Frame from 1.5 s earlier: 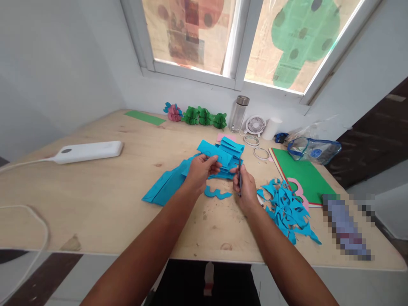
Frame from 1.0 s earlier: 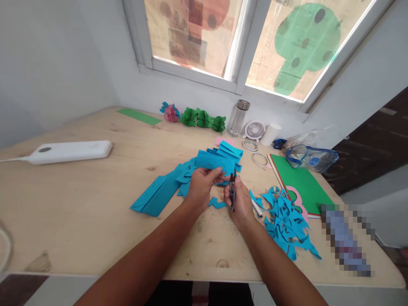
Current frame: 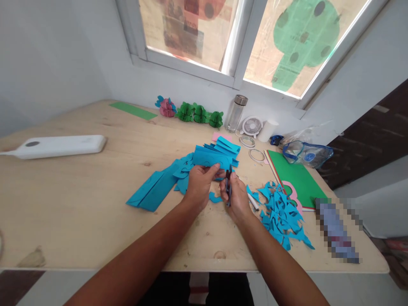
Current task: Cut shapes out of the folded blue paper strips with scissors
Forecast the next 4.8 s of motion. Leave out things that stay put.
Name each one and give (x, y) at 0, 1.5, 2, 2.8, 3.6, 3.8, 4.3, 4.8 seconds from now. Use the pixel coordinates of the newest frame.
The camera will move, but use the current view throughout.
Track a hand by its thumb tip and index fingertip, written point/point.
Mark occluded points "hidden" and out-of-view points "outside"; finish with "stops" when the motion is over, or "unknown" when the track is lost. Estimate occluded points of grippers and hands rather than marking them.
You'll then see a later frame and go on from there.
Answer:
left hand: (224, 164)/(223, 166) (225, 166)/(224, 170) (227, 166)/(224, 168) (228, 168)/(224, 174) (228, 169)/(222, 178) stops

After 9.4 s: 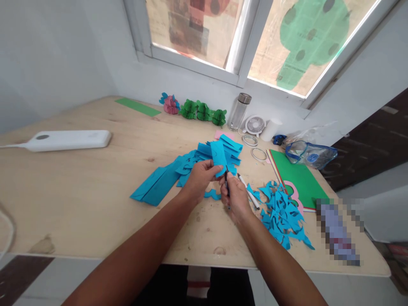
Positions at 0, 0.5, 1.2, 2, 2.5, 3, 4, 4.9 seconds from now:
folded blue paper strip: (219, 157) (219, 158) (220, 159) (222, 161) (223, 162) stops

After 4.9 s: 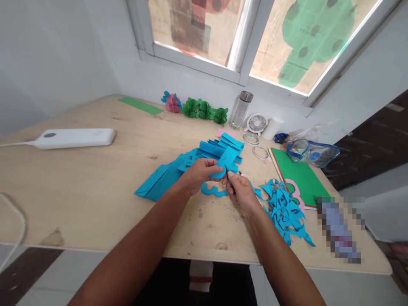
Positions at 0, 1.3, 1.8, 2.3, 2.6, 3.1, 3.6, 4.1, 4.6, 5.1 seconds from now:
small dark scissors: (229, 179) (231, 180) (233, 185) hidden hidden hidden hidden hidden (234, 188) (233, 190)
left hand: (226, 170)/(219, 172) (229, 168)/(223, 169) (231, 168)/(229, 170) (228, 166)/(225, 168) (228, 167)/(223, 169) (227, 166)/(224, 168) (227, 167)/(223, 169) (227, 167)/(225, 170) (228, 168)/(224, 172) (228, 168)/(224, 174)
right hand: (228, 171)/(224, 184) (232, 170)/(233, 189) (232, 170)/(233, 189) (232, 172)/(231, 184) (232, 170)/(231, 183) (231, 171)/(229, 183) (231, 172)/(229, 183) (230, 172)/(230, 186) stops

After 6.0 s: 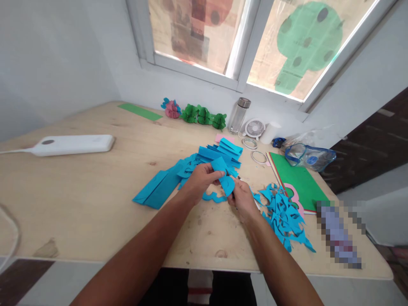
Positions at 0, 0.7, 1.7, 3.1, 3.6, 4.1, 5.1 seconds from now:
small dark scissors: (233, 195) (231, 185) stops

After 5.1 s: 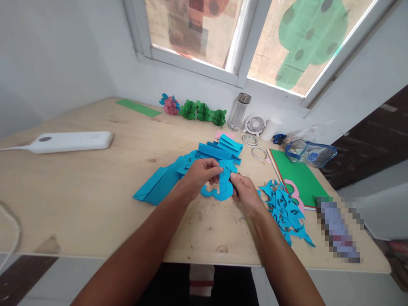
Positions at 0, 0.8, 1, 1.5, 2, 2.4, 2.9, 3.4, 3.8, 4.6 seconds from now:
folded blue paper strip: (225, 180) (228, 181) (228, 181) (223, 183) (222, 184) (222, 184) (220, 184) (219, 184) stops

